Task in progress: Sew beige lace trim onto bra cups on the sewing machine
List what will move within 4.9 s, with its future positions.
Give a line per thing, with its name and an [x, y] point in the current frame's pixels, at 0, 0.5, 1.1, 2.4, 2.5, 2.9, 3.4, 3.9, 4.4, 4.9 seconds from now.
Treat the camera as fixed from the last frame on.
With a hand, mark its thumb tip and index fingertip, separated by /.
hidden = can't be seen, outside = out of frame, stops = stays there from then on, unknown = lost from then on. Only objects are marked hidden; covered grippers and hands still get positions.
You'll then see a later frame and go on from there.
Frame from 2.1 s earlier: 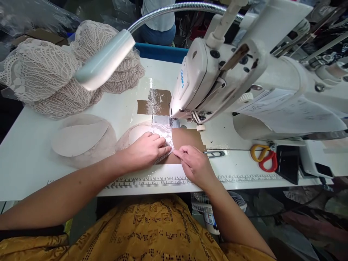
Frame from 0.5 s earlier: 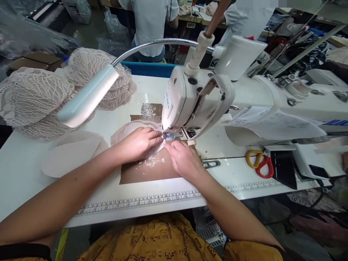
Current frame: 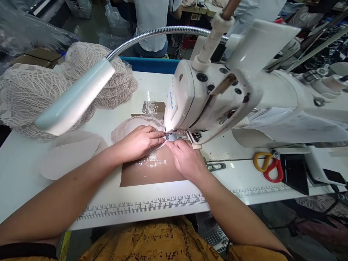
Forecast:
beige lace bra cup with mesh: [139, 132] [139, 131] [146, 157] [147, 152] [147, 150] [147, 144] [145, 139] [144, 137] [143, 135] [141, 135]
left hand: [155, 142]/[166, 140] [156, 138]/[166, 135] [154, 147]/[147, 148] [157, 146]/[167, 142] [157, 145]/[166, 141] [156, 142]/[164, 138] [160, 146]/[165, 140] [160, 156]/[164, 147] [160, 152]/[166, 144] [162, 157]/[165, 144]

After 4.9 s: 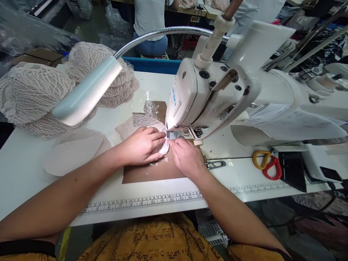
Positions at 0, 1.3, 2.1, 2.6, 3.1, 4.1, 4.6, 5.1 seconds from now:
beige lace bra cup with mesh: [143, 133] [144, 133] [143, 132] [140, 132] [140, 130] [129, 120] [124, 122] [124, 122]
beige lace bra cup with mesh: [75, 152] [75, 152] [75, 152] [75, 152] [75, 152] [75, 152] [92, 160] [118, 164]
left hand: [163, 155]/[166, 142] [159, 159]/[161, 155] [164, 150]/[169, 144] [161, 148]/[165, 140] [163, 148]/[167, 143] [148, 128]/[152, 123] [92, 140]/[79, 148] unknown
right hand: [174, 147]/[167, 140] [165, 162]/[160, 158] [174, 152]/[166, 149] [175, 150]/[166, 143] [176, 150]/[168, 146] [169, 155]/[162, 153] [169, 156]/[163, 154] [171, 157]/[164, 154]

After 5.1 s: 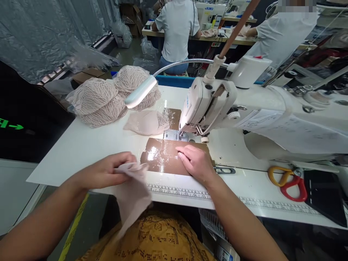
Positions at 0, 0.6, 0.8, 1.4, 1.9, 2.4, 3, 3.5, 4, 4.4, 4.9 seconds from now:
beige lace bra cup with mesh: [137, 153] [159, 162] [164, 165] [170, 166] [168, 167] [167, 163] [162, 154] [160, 153] [160, 151] stops
right hand: [181, 153]/[175, 151] [176, 159]/[177, 164] [179, 160]/[182, 168] [177, 156]/[179, 160] [178, 155]/[179, 152] [179, 150]/[179, 145] [185, 147]/[181, 144] [185, 149]/[179, 144] [186, 149]/[179, 145] [190, 148]/[182, 142] [186, 149]/[179, 144]

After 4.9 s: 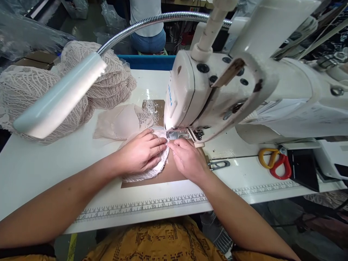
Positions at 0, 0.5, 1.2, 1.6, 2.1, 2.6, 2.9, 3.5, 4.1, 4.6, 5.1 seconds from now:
beige lace bra cup with mesh: [146, 154] [147, 151] [147, 142] [147, 137] stops
left hand: [161, 158]/[168, 147] [162, 152]/[169, 143] [161, 145]/[168, 137] [158, 159]/[164, 147] [155, 150]/[144, 156] [155, 149]/[143, 154] [152, 142]/[141, 150] [160, 151]/[166, 145] [161, 155]/[167, 143] [157, 155]/[165, 149] [157, 158]/[165, 159]
right hand: [176, 150]/[167, 145] [176, 147]/[167, 140] [176, 148]/[167, 141] [177, 149]/[168, 144] [173, 154]/[162, 151] [171, 155]/[161, 150] [169, 158]/[162, 158] [175, 152]/[166, 146] [177, 150]/[168, 145] [177, 155]/[165, 151] [176, 158]/[166, 158]

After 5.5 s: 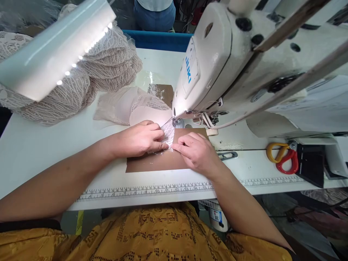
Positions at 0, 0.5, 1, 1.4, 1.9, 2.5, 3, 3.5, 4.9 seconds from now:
beige lace bra cup with mesh: [152, 123] [152, 122] [151, 122] [151, 121] [151, 119] [151, 118] [152, 117] [150, 113] [136, 130]
left hand: [160, 146]/[170, 148] [159, 146]/[169, 147] [164, 138]/[172, 132] [164, 137]/[172, 130] [162, 138]/[172, 135] [163, 138]/[171, 137] [162, 139]/[172, 133] [162, 132]/[172, 126] [161, 131]/[145, 136]
right hand: [182, 147]/[172, 147] [183, 149]/[171, 148] [180, 150]/[171, 149] [181, 146]/[173, 146] [185, 140]/[175, 135] [182, 141]/[173, 137] [182, 140]/[174, 137] [185, 138]/[173, 131] [171, 148]/[175, 131]

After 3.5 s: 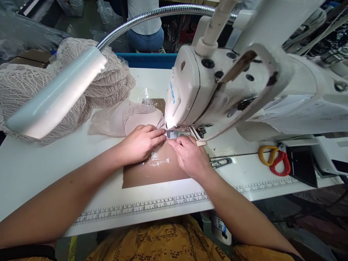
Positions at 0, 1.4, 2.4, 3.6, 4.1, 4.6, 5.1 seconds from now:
beige lace bra cup with mesh: [144, 127] [131, 145] [133, 153] [148, 149] stops
bundle of beige lace garments: hidden hidden [260, 184] [261, 179] [255, 169] [251, 167] [255, 164]
metal thread snips: [220, 162] [220, 162] [220, 162] [220, 162] [220, 162] [220, 162] [207, 167]
left hand: [157, 143]/[166, 138] [155, 144]/[140, 150] [153, 164]/[155, 157] [277, 149]/[244, 120] [250, 111]/[238, 107] [231, 122]/[218, 114] [157, 192]/[164, 187]
right hand: [179, 148]/[168, 141] [167, 160]/[169, 143] [175, 177]/[167, 173] [242, 192]/[270, 161] [266, 168]/[264, 156] [265, 185]/[272, 160] [213, 191]/[204, 184]

